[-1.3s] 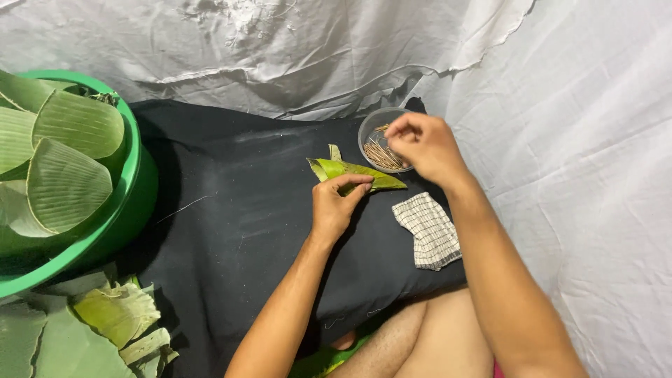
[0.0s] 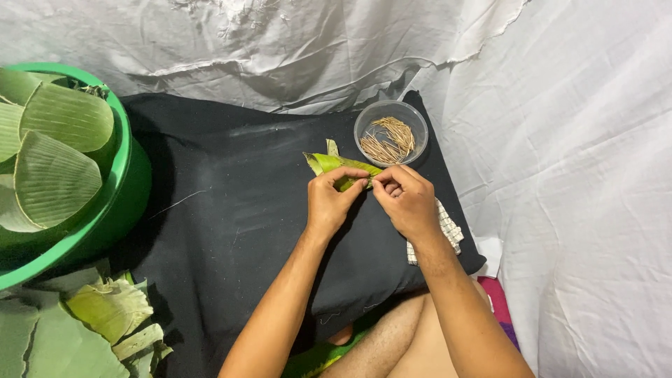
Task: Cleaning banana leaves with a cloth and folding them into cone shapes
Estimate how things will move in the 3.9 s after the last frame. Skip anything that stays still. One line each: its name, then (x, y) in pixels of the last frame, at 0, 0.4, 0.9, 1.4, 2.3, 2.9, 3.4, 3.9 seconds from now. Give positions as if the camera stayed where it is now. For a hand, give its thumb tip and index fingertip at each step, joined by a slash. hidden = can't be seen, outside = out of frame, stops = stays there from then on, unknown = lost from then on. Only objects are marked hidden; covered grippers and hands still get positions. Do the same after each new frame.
yellow-green banana leaf cone: (349, 169) (349, 168) (351, 168) (351, 171) (349, 173) (347, 175) (314, 196) (266, 202)
left hand: (367, 185)/(368, 174) (367, 186)/(370, 176) (365, 183)/(370, 174) (362, 183)/(368, 172) (361, 182)/(369, 171) (358, 182)/(362, 171) (326, 211)/(303, 140) (272, 233)/(264, 210)
right hand: (375, 183)/(376, 182) (380, 184)/(377, 180) (379, 184)/(379, 183) (382, 183)/(381, 182) (378, 184)/(376, 183) (386, 178)/(383, 178) (341, 202)/(340, 184) (279, 230)/(292, 206)

